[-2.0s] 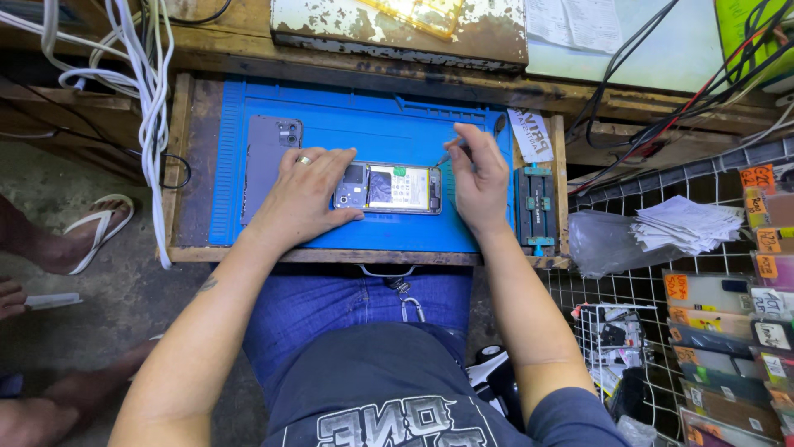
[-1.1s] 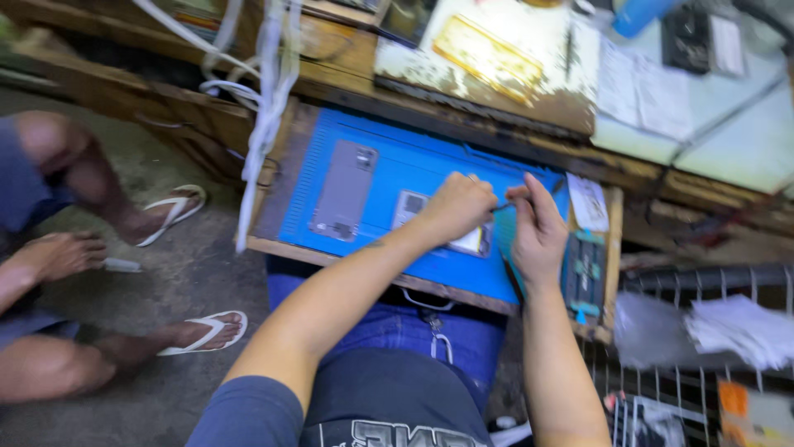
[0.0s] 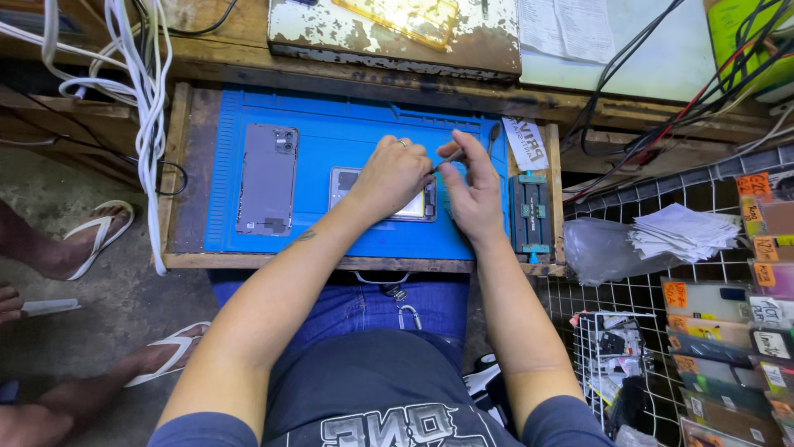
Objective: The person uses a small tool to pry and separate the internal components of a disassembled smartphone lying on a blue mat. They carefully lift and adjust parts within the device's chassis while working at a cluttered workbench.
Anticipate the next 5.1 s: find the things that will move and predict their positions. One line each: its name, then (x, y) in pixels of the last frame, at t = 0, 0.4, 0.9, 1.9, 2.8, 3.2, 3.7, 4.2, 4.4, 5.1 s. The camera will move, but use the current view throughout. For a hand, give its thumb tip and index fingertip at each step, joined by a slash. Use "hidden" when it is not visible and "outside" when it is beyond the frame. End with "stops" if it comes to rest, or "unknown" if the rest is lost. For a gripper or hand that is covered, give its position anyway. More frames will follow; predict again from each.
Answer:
small precision screwdriver: (447, 161) (468, 159) (463, 167) (445, 168) (492, 166) (494, 164) (492, 164) (495, 164) (506, 165) (507, 164)
left hand: (431, 184)/(421, 178) (431, 184)/(421, 181) (421, 171)/(411, 172) (431, 178)/(424, 178) (430, 175)/(427, 175) (432, 182)/(422, 178) (434, 176)/(430, 174) (438, 185)/(432, 180) (436, 179)/(429, 176) (427, 178)/(422, 180)
right hand: (449, 165)/(456, 134) (466, 165)/(486, 133) (459, 174)/(476, 145) (450, 169)/(451, 141) (491, 165)/(520, 137) (492, 165)/(521, 138) (492, 164)/(520, 138) (494, 164)/(523, 138) (506, 163)/(539, 140) (508, 164)/(542, 139)

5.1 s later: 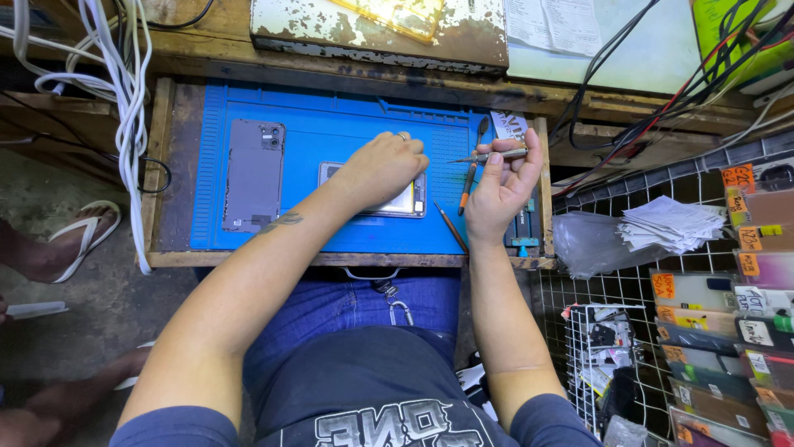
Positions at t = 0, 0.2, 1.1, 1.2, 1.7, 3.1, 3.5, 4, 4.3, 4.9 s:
small precision screwdriver: (493, 156) (493, 158) (451, 165) (439, 168) (441, 164) (440, 165) (441, 161) (441, 165) (440, 158) (438, 165)
purple-gray phone back cover: (254, 176) (254, 176) (254, 176) (254, 176) (254, 176) (265, 168) (287, 162) (281, 158) stops
left hand: (414, 172)/(409, 174) (421, 181)/(415, 181) (326, 155)/(318, 154) (268, 170)/(260, 171) (222, 174)/(209, 185) (298, 181)/(257, 160) (318, 176)/(282, 140) (334, 224)/(323, 157) (336, 223)/(323, 166) (335, 223)/(322, 166)
right hand: (494, 156)/(527, 130) (495, 156)/(527, 131) (444, 163)/(459, 141) (433, 166)/(438, 148) (437, 163)/(450, 141) (436, 162)/(449, 135) (433, 164)/(443, 139) (434, 161)/(443, 144) (439, 165)/(443, 132) (439, 162)/(444, 134)

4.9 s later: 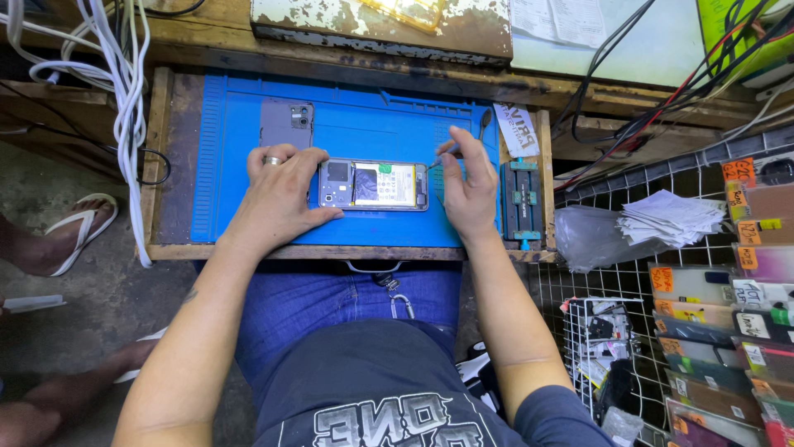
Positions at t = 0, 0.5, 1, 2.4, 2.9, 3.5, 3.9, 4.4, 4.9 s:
small precision screwdriver: (443, 159) (449, 152) (468, 153) (407, 162) (454, 155) (452, 169) (445, 170) stops
left hand: (338, 217)/(324, 159) (338, 217)/(324, 157) (337, 217)/(324, 160) (351, 198)/(344, 173) (288, 162)/(281, 160) (345, 219)/(338, 157) stops
right hand: (444, 156)/(450, 128) (441, 159)/(455, 125) (463, 159)/(485, 127) (402, 170)/(426, 133) (449, 160)/(478, 126) (448, 174)/(468, 142) (437, 171)/(450, 145) stops

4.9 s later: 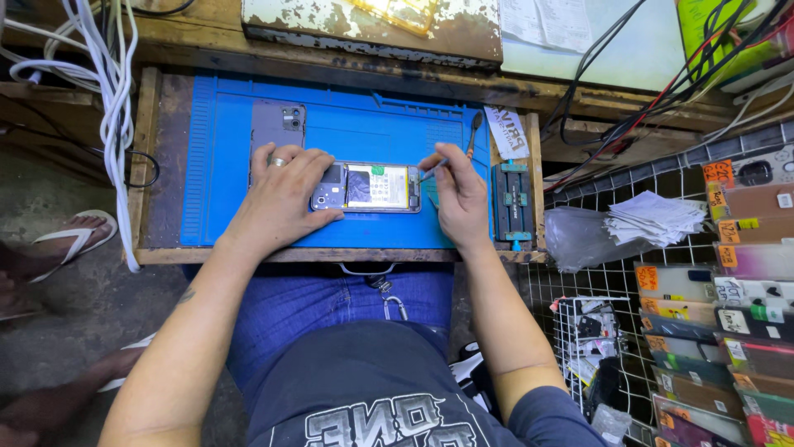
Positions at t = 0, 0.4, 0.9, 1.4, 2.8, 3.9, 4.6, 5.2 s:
small precision screwdriver: (434, 170) (432, 174) (431, 173) (438, 174) (443, 174) (416, 183) (398, 174) (400, 174)
right hand: (434, 171)/(436, 145) (431, 173)/(437, 153) (428, 176)/(430, 152) (430, 168)/(442, 152) (435, 182)/(459, 148) (420, 188)/(402, 154) (415, 190)/(393, 164) (416, 187)/(391, 159)

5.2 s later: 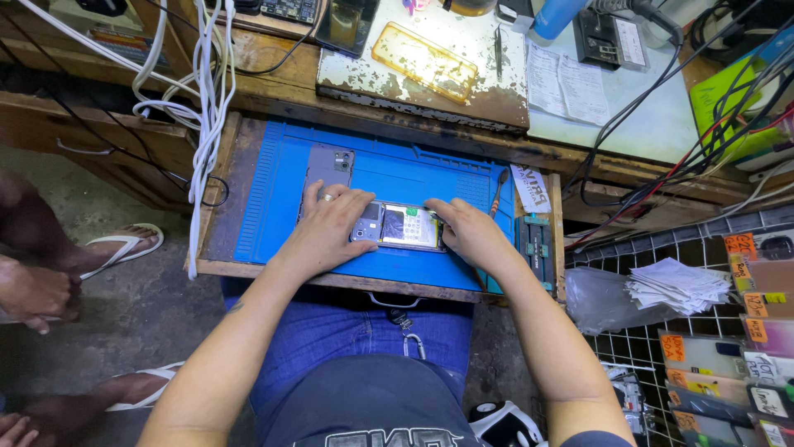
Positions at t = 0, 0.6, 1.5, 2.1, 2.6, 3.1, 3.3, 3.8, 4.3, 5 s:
small precision screwdriver: (434, 216) (441, 219) (423, 216) (459, 219) (488, 226) (485, 231) (480, 229) (470, 225) (464, 217) (464, 221)
left hand: (373, 249)/(370, 196) (373, 249)/(371, 197) (399, 236)/(401, 231) (319, 197)/(315, 194) (322, 189)/(318, 188) (376, 239)/(375, 200) (376, 254)/(379, 200) (373, 253)/(373, 204) stops
right hand: (448, 230)/(427, 202) (444, 229)/(437, 198) (406, 227)/(402, 200) (458, 220)/(461, 192) (486, 224)/(503, 198) (480, 231)/(500, 213) (473, 228)/(490, 211) (459, 221)/(477, 203) (463, 221)/(469, 200) (462, 226)/(466, 202)

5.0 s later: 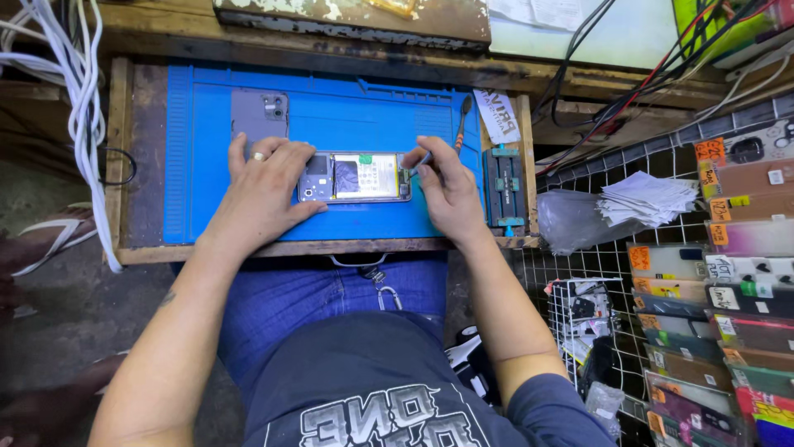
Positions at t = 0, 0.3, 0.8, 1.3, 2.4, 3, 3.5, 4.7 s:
small precision screwdriver: (419, 165) (429, 159) (419, 164) (439, 167) (411, 172) (417, 162) stops
right hand: (419, 171)/(419, 142) (425, 165)/(426, 141) (415, 174)/(415, 147) (424, 174)/(456, 140) (397, 176)/(413, 149) (411, 152)/(417, 139) (405, 158)/(411, 132) (412, 170)/(423, 128)

